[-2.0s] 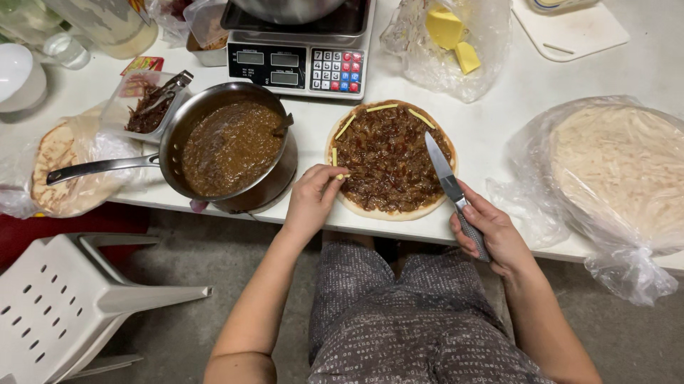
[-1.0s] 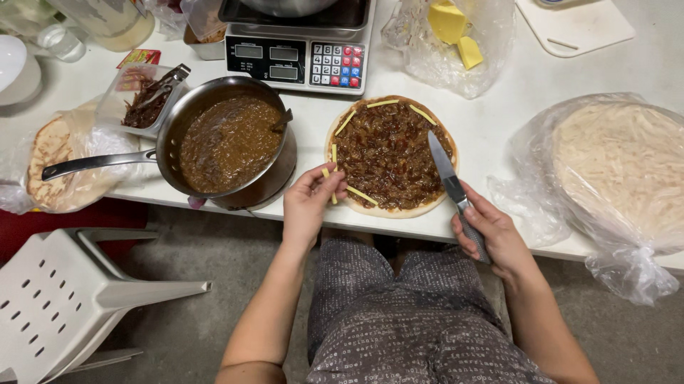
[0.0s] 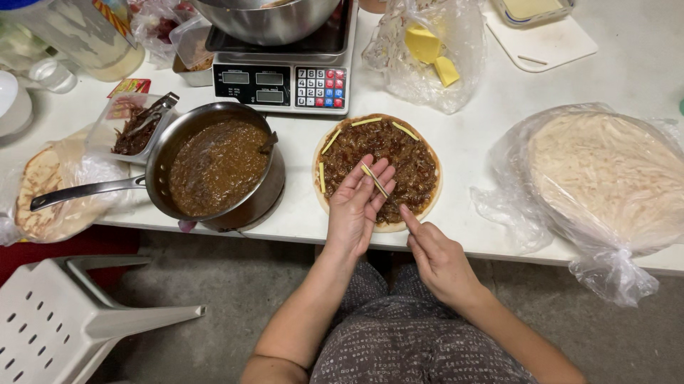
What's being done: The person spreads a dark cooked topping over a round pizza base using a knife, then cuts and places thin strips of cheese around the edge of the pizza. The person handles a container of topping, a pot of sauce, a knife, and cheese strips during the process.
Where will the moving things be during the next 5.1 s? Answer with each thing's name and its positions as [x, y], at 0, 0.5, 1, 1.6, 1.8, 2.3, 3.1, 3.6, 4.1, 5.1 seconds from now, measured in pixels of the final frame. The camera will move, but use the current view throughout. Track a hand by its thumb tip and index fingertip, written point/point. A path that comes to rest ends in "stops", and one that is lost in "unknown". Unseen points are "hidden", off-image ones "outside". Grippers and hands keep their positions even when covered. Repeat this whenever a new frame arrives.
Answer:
kitchen knife: [398, 209] [398, 206] [401, 198] [445, 194] [447, 193] [447, 193] [433, 211] [441, 212] [436, 198] [431, 192]
thin cheese strip: [374, 180] [376, 180] [380, 180] [396, 205] [401, 211] stops
thin cheese strip: hidden hidden hidden hidden hidden hidden hidden [419, 192] [408, 172] [414, 173]
left hand: [369, 176]/[371, 156] [369, 176]/[375, 158] [374, 176]/[380, 159] [391, 210]/[395, 200] [397, 214]/[399, 207] [401, 215]/[402, 210] [399, 176]/[407, 156] [411, 174]/[416, 167] [401, 167]/[408, 157] [406, 167]/[412, 155]
right hand: [410, 240]/[401, 205] [409, 237]/[399, 205] [422, 232]/[404, 201] [449, 215]/[449, 183] [450, 214]/[451, 182] [450, 214]/[451, 181] [452, 231]/[437, 202] [462, 232]/[443, 202] [446, 233]/[443, 197] [444, 226]/[436, 196]

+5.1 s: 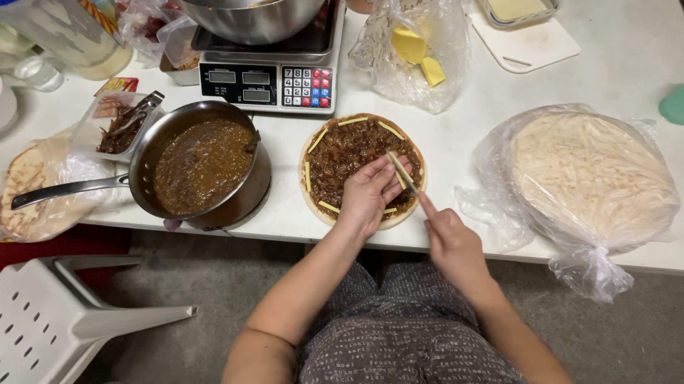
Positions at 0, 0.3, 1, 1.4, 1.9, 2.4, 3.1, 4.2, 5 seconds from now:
kitchen knife: [415, 191] [452, 194] [451, 196] [445, 200] [444, 195] [467, 186] [467, 186] [467, 187] [461, 185]
small yellow cheese block: [432, 71] [432, 71] [432, 71] [432, 71] [432, 71] [432, 71] [432, 71] hidden [404, 100]
thin cheese strip: [398, 172] [412, 172] [419, 184] [411, 194] stops
left hand: [390, 166]/[397, 154] [411, 180]/[409, 169] [416, 188]/[415, 181] [420, 165]/[425, 150] [417, 151]/[421, 147] [420, 157]/[417, 154] [411, 153]/[406, 142] [439, 75]/[439, 73] [403, 91]/[406, 88]
right hand: [428, 225]/[419, 195] [453, 219]/[457, 187] [452, 219]/[456, 187] [452, 223]/[451, 191] [463, 219]/[450, 187] [478, 209]/[472, 179] [480, 209]/[472, 178] [484, 210]/[471, 180] [471, 210]/[465, 180]

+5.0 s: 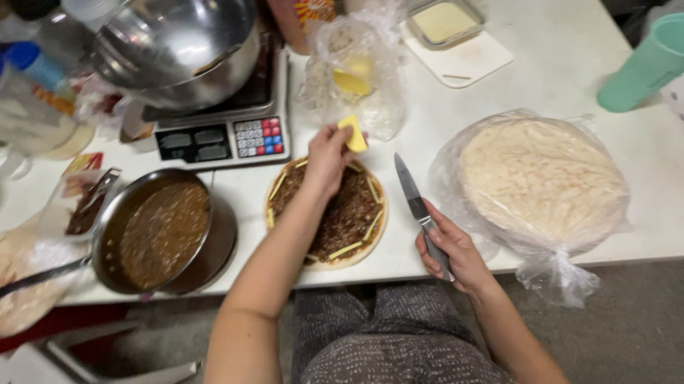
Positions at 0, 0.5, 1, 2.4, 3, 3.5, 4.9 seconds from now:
kitchen knife: [419, 209] [373, 217] [372, 218] [420, 206] [357, 250] [372, 237] [357, 239]
small yellow cheese block: [353, 134] [342, 190] [346, 191] [375, 104] stops
thin cheese strip: hidden hidden hidden [410, 147] [316, 206] [322, 216] [325, 219]
left hand: [348, 127]/[352, 123] [342, 188]/[343, 175] [345, 188]/[347, 176] [382, 134]/[388, 127] [318, 218]/[327, 206] stops
right hand: [431, 233]/[423, 202] [385, 249]/[376, 215] [384, 251]/[376, 218] [420, 232]/[427, 199] [380, 265]/[360, 239] [383, 262]/[375, 228] [374, 263]/[364, 231]

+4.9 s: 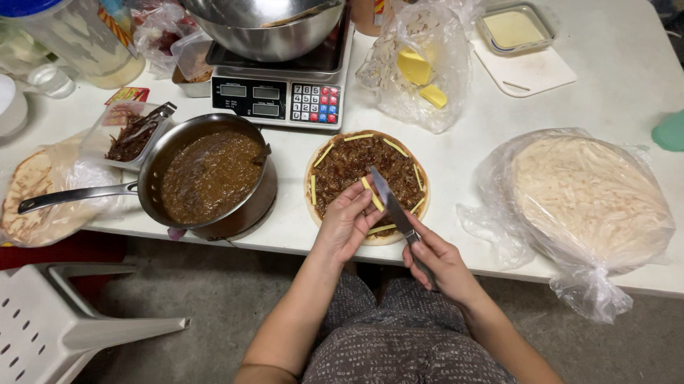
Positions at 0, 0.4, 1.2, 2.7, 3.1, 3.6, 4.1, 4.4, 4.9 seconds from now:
kitchen knife: [400, 220] [402, 223] [444, 208] [404, 207] [417, 199] [425, 204] [426, 203] [411, 222] [420, 222]
thin cheese strip: [372, 194] [369, 199] [348, 147] [341, 152] stops
thin cheese strip: hidden [378, 204] hidden [385, 180] [369, 186] [327, 169] [324, 175] stops
left hand: [369, 192]/[375, 180] [371, 188]/[375, 184] [343, 146]/[344, 140] [382, 178]/[386, 162] [368, 176]/[372, 166] [328, 173]/[325, 165] [327, 166]/[324, 161] [376, 194]/[381, 174] [385, 190]/[389, 184]
right hand: [414, 245]/[407, 213] [422, 244]/[408, 215] [457, 230]/[448, 202] [410, 237]/[406, 205] [421, 235]/[421, 202] [430, 233]/[430, 201] [432, 233]/[433, 201] [429, 244]/[417, 213] [438, 244]/[425, 213]

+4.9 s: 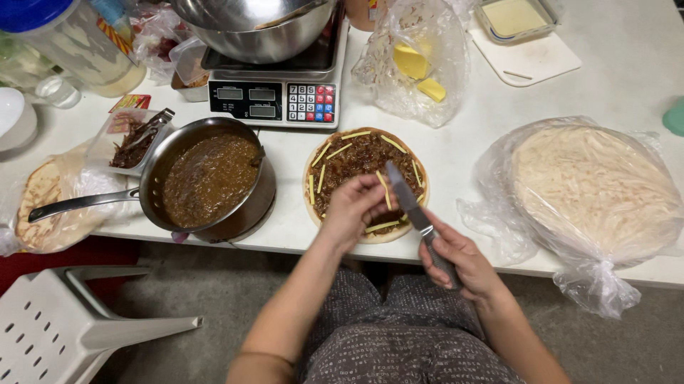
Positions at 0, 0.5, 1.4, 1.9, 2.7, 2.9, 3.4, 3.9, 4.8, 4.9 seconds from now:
kitchen knife: [418, 219] [459, 193] [461, 193] [461, 191] [460, 192] [448, 196] [407, 200] [411, 195] [464, 198] [465, 198]
small yellow cheese block: [431, 90] [431, 90] [431, 90] [431, 93] [432, 100] [398, 138] [380, 173] [387, 173] [428, 98] [431, 89]
thin cheese strip: [384, 189] [378, 139] stops
left hand: [382, 188]/[386, 182] [375, 139]/[380, 133] [411, 100]/[422, 94] [449, 88]/[453, 83] [431, 97]/[426, 90] [389, 129]/[394, 125] [379, 170]/[379, 158] [386, 168]/[387, 155] [436, 71]/[437, 73] [437, 67]/[436, 68]
right hand: [436, 241]/[423, 210] [466, 218]/[465, 187] [467, 217]/[466, 186] [469, 216]/[466, 185] [467, 216]/[466, 186] [452, 221]/[454, 189] [414, 232]/[410, 198] [417, 230]/[414, 198] [462, 222]/[472, 192] [462, 222]/[473, 191]

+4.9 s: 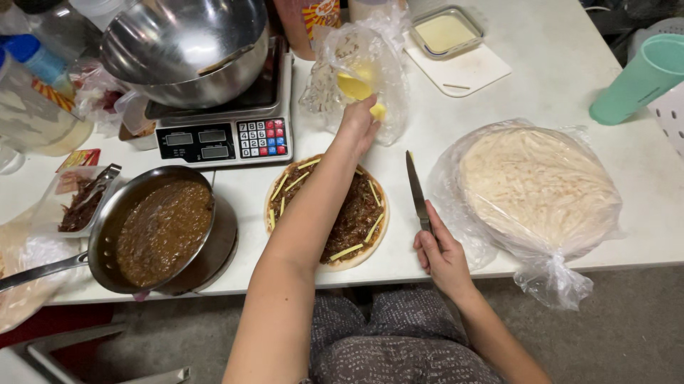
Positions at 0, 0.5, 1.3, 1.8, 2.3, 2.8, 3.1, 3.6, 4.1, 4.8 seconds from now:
kitchen knife: [422, 211] [394, 223] [358, 262] [365, 259] [359, 244] [352, 240] [353, 239] [368, 244] [413, 223] [424, 214]
thin cheese strip: [410, 157] [380, 187] [327, 242] [332, 240] [327, 220] [331, 221] [334, 219] [338, 224] [356, 199] [363, 190]
thin cheese strip: hidden hidden hidden hidden hidden hidden [331, 223] [338, 211] [344, 200] [348, 180]
left hand: [378, 90]/[377, 91] [345, 179]/[350, 162] [317, 233]/[324, 220] [322, 231]/[328, 219] [322, 219]/[326, 206] [328, 222]/[327, 206] [329, 221]/[330, 206] [336, 223]/[337, 206] [357, 196]/[355, 193] [359, 184]/[354, 184]
right hand: [423, 235]/[429, 204] [407, 251]/[402, 217] [379, 276]/[358, 251] [390, 271]/[363, 250] [376, 274]/[367, 241] [366, 272]/[354, 241] [368, 268]/[354, 240] [384, 268]/[374, 235] [425, 246]/[418, 215] [436, 235]/[428, 206]

